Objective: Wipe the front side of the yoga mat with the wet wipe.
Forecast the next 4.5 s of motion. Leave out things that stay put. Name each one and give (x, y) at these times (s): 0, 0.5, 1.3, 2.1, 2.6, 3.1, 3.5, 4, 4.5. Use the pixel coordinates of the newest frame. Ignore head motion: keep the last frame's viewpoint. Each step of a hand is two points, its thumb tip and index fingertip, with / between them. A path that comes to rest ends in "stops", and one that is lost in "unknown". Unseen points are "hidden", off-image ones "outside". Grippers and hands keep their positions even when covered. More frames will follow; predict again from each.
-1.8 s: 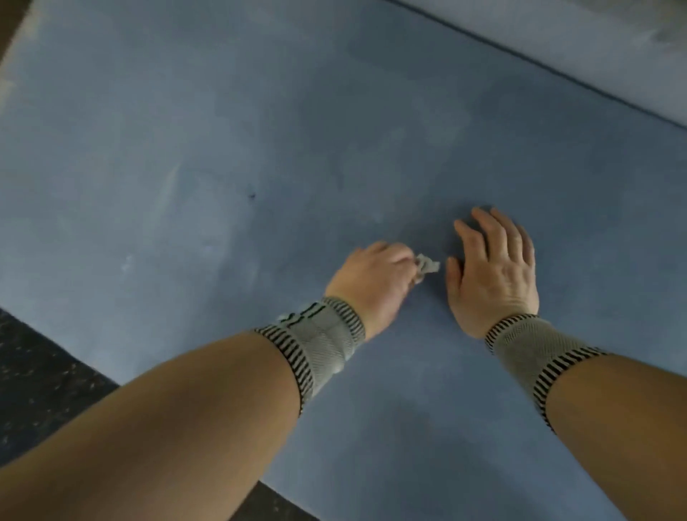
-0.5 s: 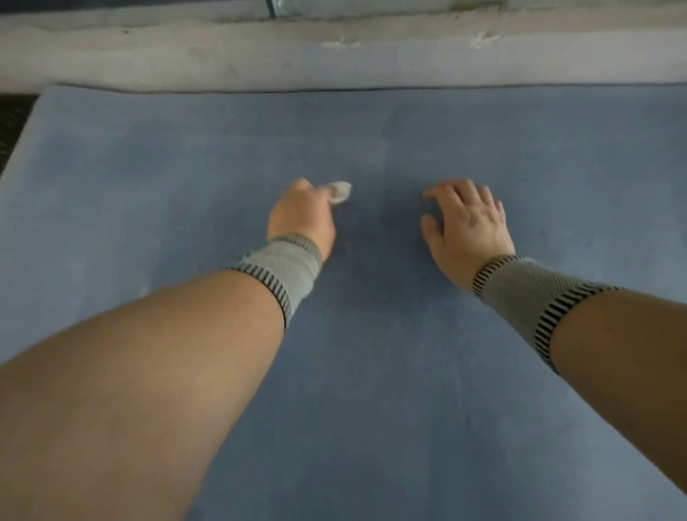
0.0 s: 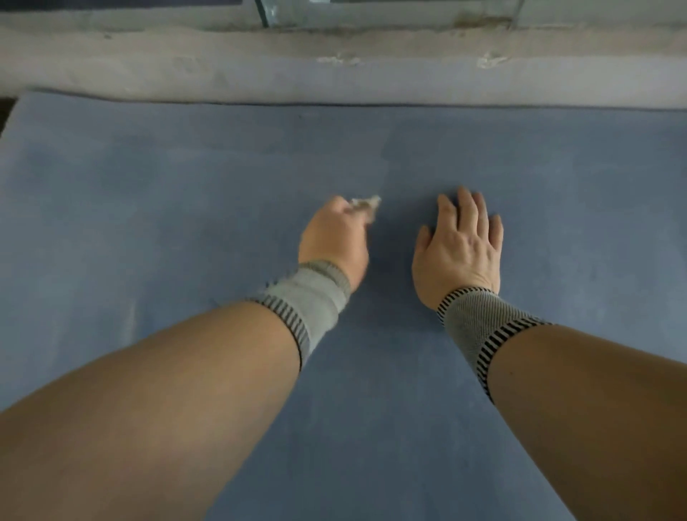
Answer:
crumpled white wet wipe: (365, 205) (399, 200) (373, 117) (315, 115) (363, 132) (339, 161) (299, 178) (356, 249) (327, 245)
left hand: (355, 220)/(362, 210) (378, 209)/(387, 200) (359, 126)/(351, 122) (301, 137)/(312, 124) (351, 148)/(361, 126) (326, 174)/(330, 154) (288, 193)/(286, 183) (350, 263)/(345, 261) (329, 251)/(314, 255)

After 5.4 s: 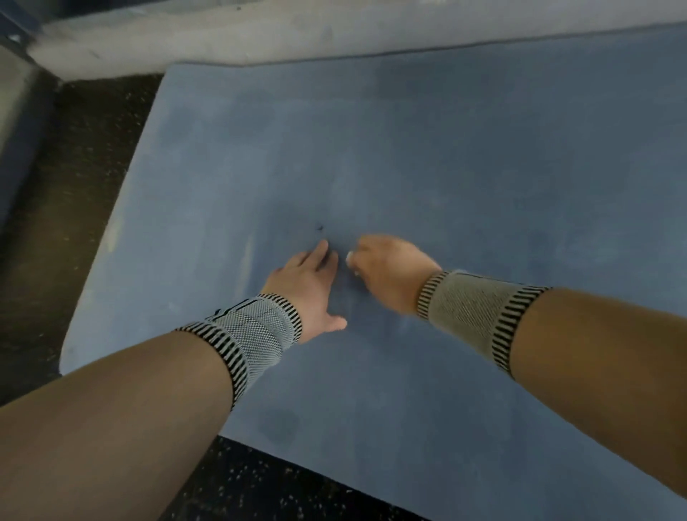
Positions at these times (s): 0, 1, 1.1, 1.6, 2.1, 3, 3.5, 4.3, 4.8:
crumpled white wet wipe: (351, 260) (373, 265) (375, 292) (293, 375) (304, 414) (281, 406) (285, 376) (291, 329) (260, 352)
left hand: (345, 319)/(332, 248) (333, 325)/(333, 248) (321, 325)/(328, 259) (270, 361)/(294, 333) (238, 397)/(256, 367) (241, 398)/(265, 358) (248, 374)/(268, 360) (235, 352)/(251, 325) (237, 354)/(254, 323)
right hand: (360, 267)/(357, 268) (379, 275)/(377, 273) (385, 302)/(378, 294) (297, 390)/(301, 375) (303, 439)/(309, 418) (281, 427)/(283, 407) unknown

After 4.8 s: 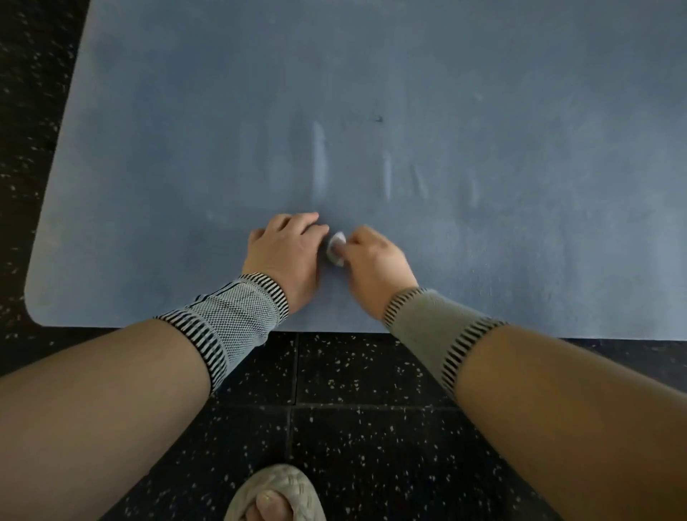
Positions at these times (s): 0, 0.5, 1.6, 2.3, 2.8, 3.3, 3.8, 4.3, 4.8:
crumpled white wet wipe: (336, 248) (343, 303) (447, 228) (348, 203) (374, 175) (440, 154) (399, 137) (360, 129) (338, 153)
left hand: (316, 251)/(324, 220) (317, 275)/(325, 241) (315, 239)/(323, 207) (334, 182)/(326, 146) (329, 196)/(325, 143) (325, 203)/(326, 143) (325, 201)/(326, 143) (324, 193)/(326, 147) (329, 150)/(314, 112)
right hand: (346, 263)/(337, 258) (362, 318)/(350, 301) (454, 241)/(454, 232) (362, 213)/(349, 207) (389, 180)/(380, 176) (451, 163)/(450, 161) (410, 147)/(401, 140) (373, 131)/(362, 137) (342, 149)/(337, 156)

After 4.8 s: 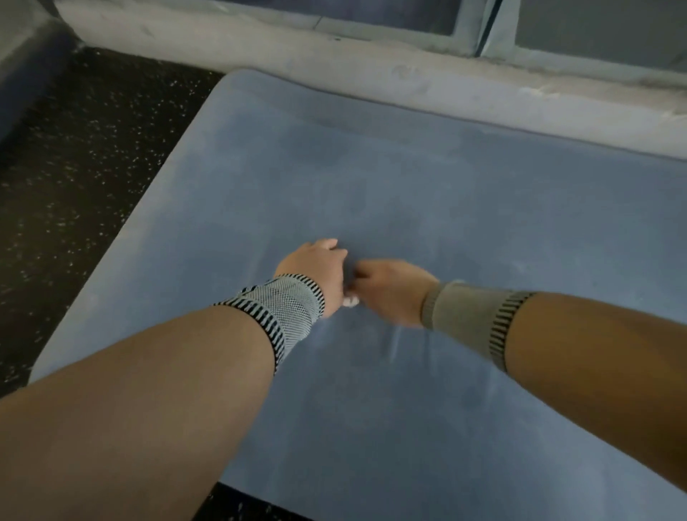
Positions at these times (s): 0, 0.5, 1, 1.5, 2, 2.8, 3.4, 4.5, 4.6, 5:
crumpled white wet wipe: (351, 300) (408, 226) (408, 245) (373, 300) (390, 248) (381, 231) (431, 189) (460, 154) (457, 151) (470, 144)
left hand: (345, 291)/(342, 248) (339, 282)/(347, 241) (342, 283)/(348, 248) (337, 272)/(349, 246) (343, 262)/(351, 232) (344, 242)/(352, 220) (361, 236)/(360, 207) (369, 225)/(362, 187) (372, 214)/(363, 184) (374, 217)/(362, 176)
right hand: (353, 300)/(351, 299) (419, 229)/(410, 222) (412, 246)/(411, 245) (376, 313)/(386, 317) (390, 253)/(404, 256) (388, 231)/(389, 230) (435, 191)/(433, 192) (475, 158)/(472, 160) (467, 160)/(461, 160) (480, 157)/(474, 157)

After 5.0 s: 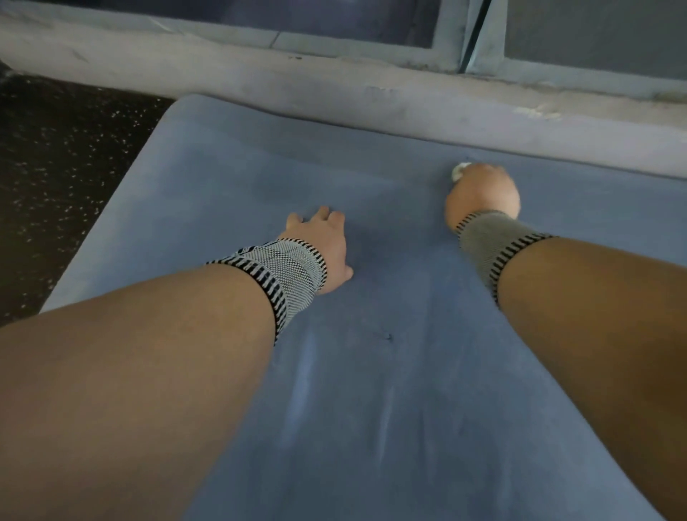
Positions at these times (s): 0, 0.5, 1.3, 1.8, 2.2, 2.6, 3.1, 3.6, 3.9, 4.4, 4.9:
crumpled white wet wipe: (459, 171) (455, 163) (449, 151) (353, 200) (360, 143) (384, 140) (373, 148) (348, 170) (341, 145) (354, 159) (318, 184)
left hand: (352, 266)/(336, 216) (353, 263)/(343, 209) (349, 265)/(341, 210) (349, 264)/(341, 208) (351, 264)/(342, 209) (348, 264)/(341, 210) (349, 267)/(341, 210) (350, 267)/(341, 211) (348, 267)/(339, 211) (336, 271)/(321, 218) (301, 307)/(274, 257)
right hand: (472, 186)/(465, 185) (508, 174)/(500, 186) (463, 160)/(462, 160) (371, 186)/(356, 186) (379, 154)/(366, 149) (402, 146)/(389, 145) (389, 148)/(373, 145) (366, 161)/(350, 168) (359, 150)/(347, 146) (373, 162)/(356, 158) (331, 181)/(319, 184)

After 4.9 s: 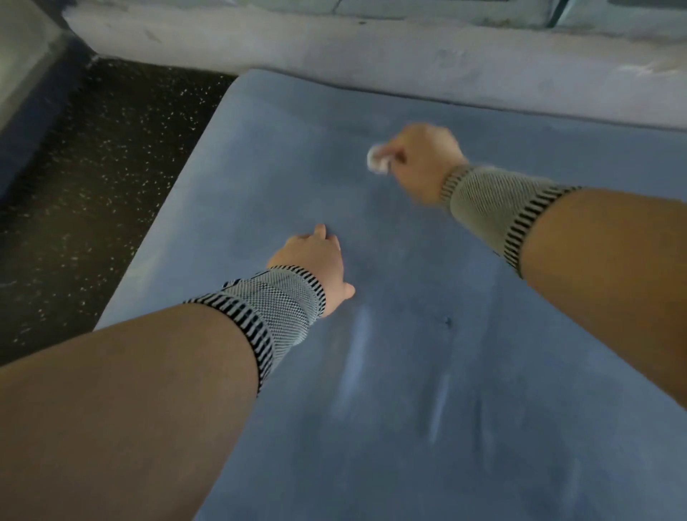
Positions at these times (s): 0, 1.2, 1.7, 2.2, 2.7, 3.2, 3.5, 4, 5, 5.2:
crumpled white wet wipe: (378, 159) (399, 166) (438, 196) (410, 245) (386, 218) (374, 215) (332, 306) (324, 376) (312, 424) (350, 301)
left hand: (355, 285)/(330, 234) (354, 283)/(332, 227) (344, 314)/(330, 227) (338, 327)/(309, 275) (322, 377)/(306, 282) (321, 379)/(305, 282) (321, 378)/(304, 282) (317, 379)/(304, 281) (286, 364)/(294, 306) (248, 413)/(253, 352)
right hand: (392, 156)/(378, 160) (421, 170)/(399, 168) (456, 198)/(451, 192) (420, 256)/(417, 253) (395, 225)/(397, 216) (383, 222)/(378, 215) (333, 301)/(335, 295) (323, 388)/(332, 384) (309, 438)/(313, 442) (362, 310)/(353, 293)

